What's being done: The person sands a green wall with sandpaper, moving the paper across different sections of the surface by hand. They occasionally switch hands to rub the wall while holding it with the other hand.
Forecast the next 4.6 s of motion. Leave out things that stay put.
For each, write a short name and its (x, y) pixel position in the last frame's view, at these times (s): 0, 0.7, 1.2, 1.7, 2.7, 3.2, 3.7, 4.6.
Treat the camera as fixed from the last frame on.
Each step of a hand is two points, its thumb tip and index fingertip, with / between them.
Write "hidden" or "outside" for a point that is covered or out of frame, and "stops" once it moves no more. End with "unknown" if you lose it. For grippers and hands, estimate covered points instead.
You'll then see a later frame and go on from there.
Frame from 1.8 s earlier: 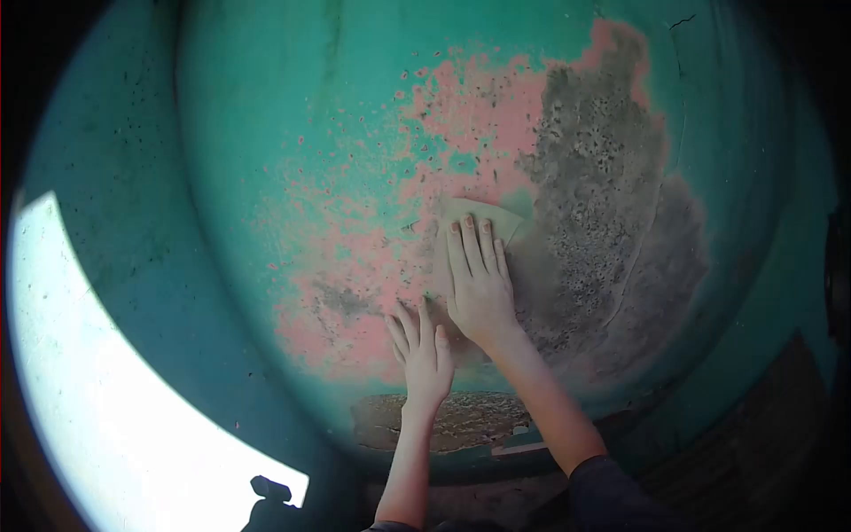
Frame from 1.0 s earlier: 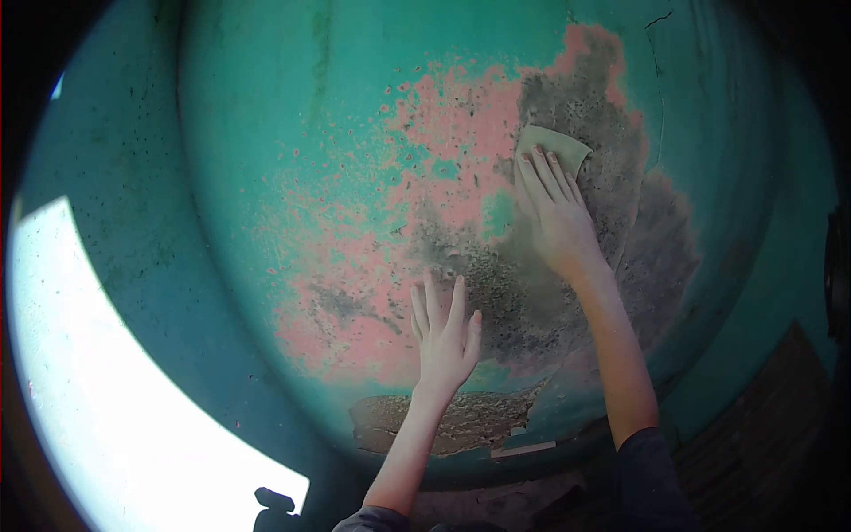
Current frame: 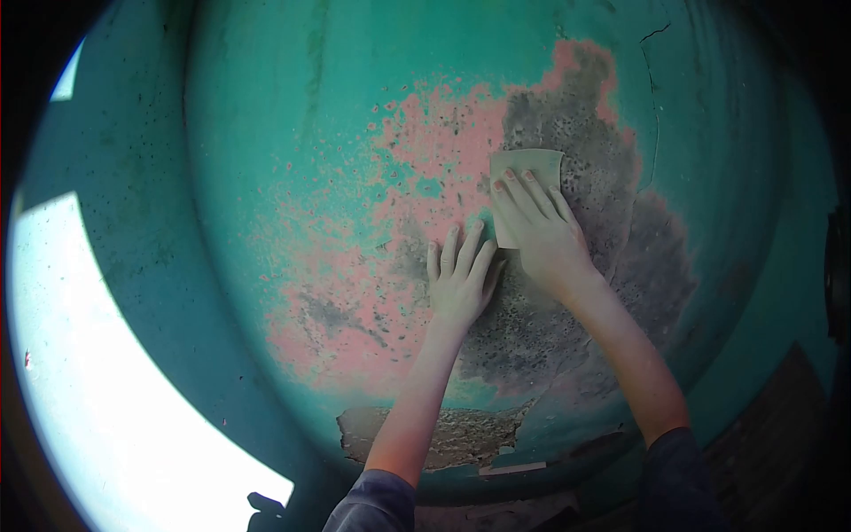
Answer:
sheet of sandpaper: (525, 189) (516, 136) (535, 144) (536, 161) (534, 163) (567, 126) (557, 183) (570, 285)
left hand: (496, 264)/(491, 240) (439, 236)/(443, 198) unknown
right hand: (519, 226)/(501, 182) (501, 187)/(497, 131) (512, 185)/(512, 136) (510, 193)/(509, 153) (513, 199)/(506, 153) (536, 163)/(545, 113) (538, 205)/(547, 165) (528, 300)/(548, 272)

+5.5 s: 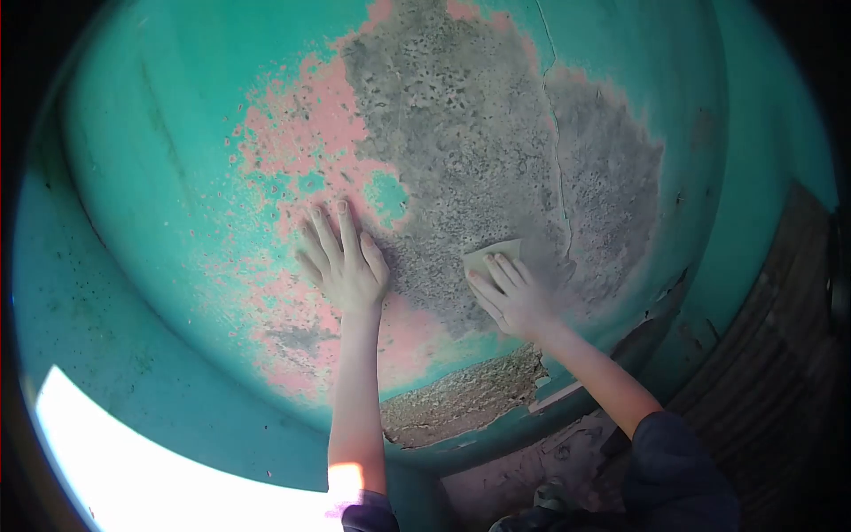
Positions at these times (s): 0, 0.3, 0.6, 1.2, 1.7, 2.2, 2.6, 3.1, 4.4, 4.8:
sheet of sandpaper: (495, 267) (537, 239) (553, 249) (560, 266) (556, 267) (528, 326) (517, 317) (515, 331) (524, 340) (525, 340)
left hand: (363, 236)/(339, 203) (378, 261)/(350, 235) (465, 324)/(435, 309) (514, 361)/(494, 343) (463, 327)/(441, 305) (441, 324)/(407, 306) stops
right hand: (487, 303)/(474, 275) (512, 269)/(517, 232) (530, 280)/(530, 247) (538, 296)/(544, 261) (528, 290)/(539, 260) (501, 335)/(521, 315) (486, 331)/(514, 309) (483, 350)/(503, 325) (502, 338)/(525, 327) (498, 342)/(521, 326)

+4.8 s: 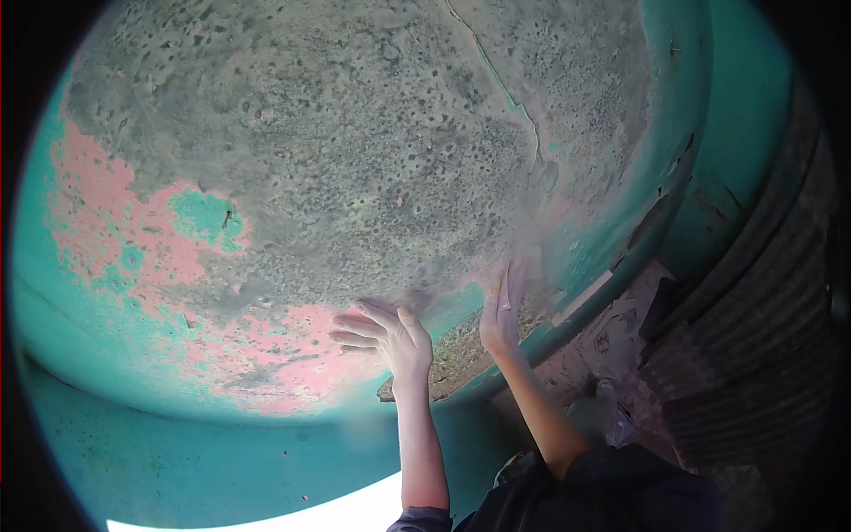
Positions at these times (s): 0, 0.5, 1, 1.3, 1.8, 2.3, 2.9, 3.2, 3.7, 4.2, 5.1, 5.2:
sheet of sandpaper: (516, 279) (510, 287) (505, 295) (490, 306) (504, 289) (518, 270) (537, 254) (513, 275) (523, 240) (486, 264) (469, 290) (471, 294)

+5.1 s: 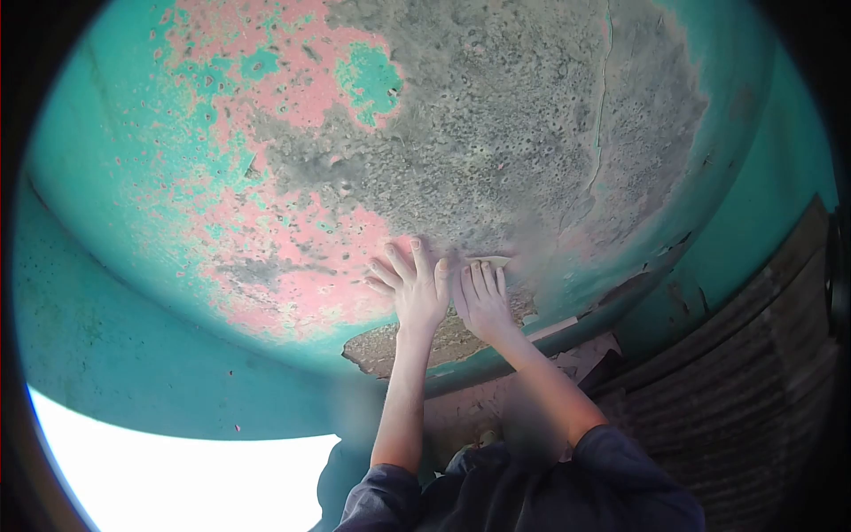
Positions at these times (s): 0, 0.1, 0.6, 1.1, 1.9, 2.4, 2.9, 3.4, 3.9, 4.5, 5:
sheet of sandpaper: (484, 273) (485, 276) (447, 276) (447, 278) (465, 284) (416, 290) (387, 305) (385, 308) (468, 289) (465, 290) (432, 292)
left hand: (442, 264)/(408, 240) (448, 276)/(417, 248) (492, 300)/(450, 277) (488, 264)/(438, 265) (499, 270)/(462, 269) (442, 273)/(408, 276) (413, 283)/(383, 288) (416, 278)/(385, 287) (496, 276)/(460, 275) (494, 278)/(459, 275) (462, 279)/(427, 276)
right hand: (466, 301)/(470, 267) (473, 306)/(466, 274) (477, 297)/(459, 292) (492, 231)/(462, 223) (495, 230)/(467, 223) (505, 209)/(478, 196) (522, 206)/(494, 192) (517, 205)/(493, 187) (519, 203)/(495, 188) stops

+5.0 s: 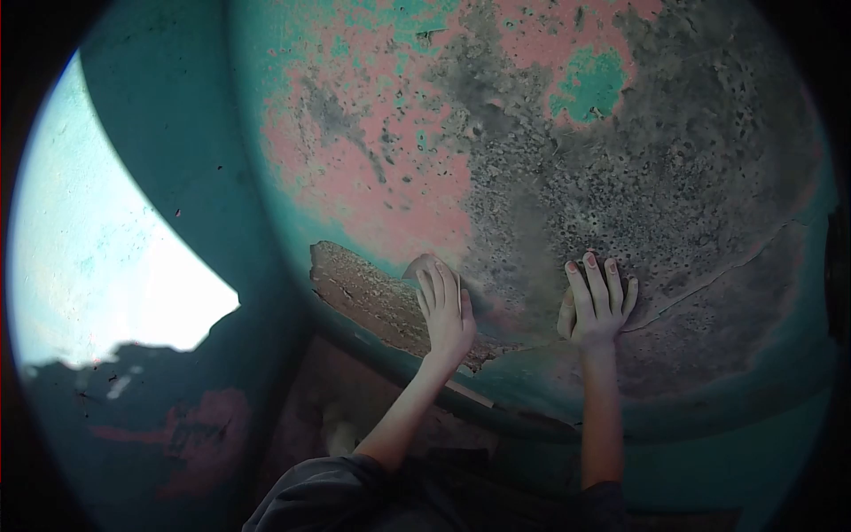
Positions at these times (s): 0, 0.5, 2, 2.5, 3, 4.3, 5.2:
sheet of sandpaper: (433, 278) (430, 274) (420, 275) (413, 266) (434, 267) (296, 191) (365, 193)
left hand: (464, 293)/(443, 263) (464, 293)/(443, 263) (457, 290)/(434, 264) (450, 275)/(420, 251) (479, 283)/(447, 253) (316, 188)/(297, 174) (400, 219)/(381, 181)
right hand: (573, 292)/(572, 265) (576, 292)/(574, 266) (576, 290)/(574, 266) (577, 290)/(574, 265) (561, 281)/(566, 250) (444, 210)/(445, 175) (528, 247)/(533, 211)

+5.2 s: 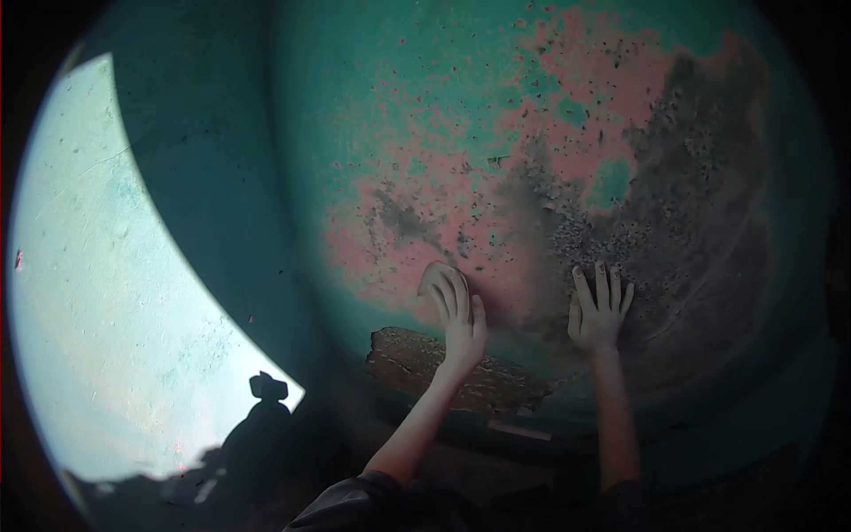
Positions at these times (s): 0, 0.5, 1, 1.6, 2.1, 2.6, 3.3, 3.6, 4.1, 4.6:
sheet of sandpaper: (443, 283) (536, 333) (544, 335) (537, 316) (511, 326) (466, 314) (538, 270) (580, 303) (675, 314) (720, 310)
left hand: (477, 299)/(453, 272) (561, 342)/(542, 315) (569, 344)/(548, 320) (565, 332)/(549, 304) (542, 341)/(524, 315) (500, 328)/(477, 301) (551, 330)/(551, 266) (572, 338)/(589, 286) (592, 331)/(611, 299) (670, 324)/(690, 289)
right hand: (575, 298)/(575, 271) (616, 305)/(619, 282) (615, 308)/(618, 284) (615, 308)/(619, 286) (616, 307)/(619, 284) (540, 294)/(541, 265) (544, 321)/(546, 296) (559, 328)/(577, 293) (643, 328)/(684, 306) (687, 321)/(724, 297)

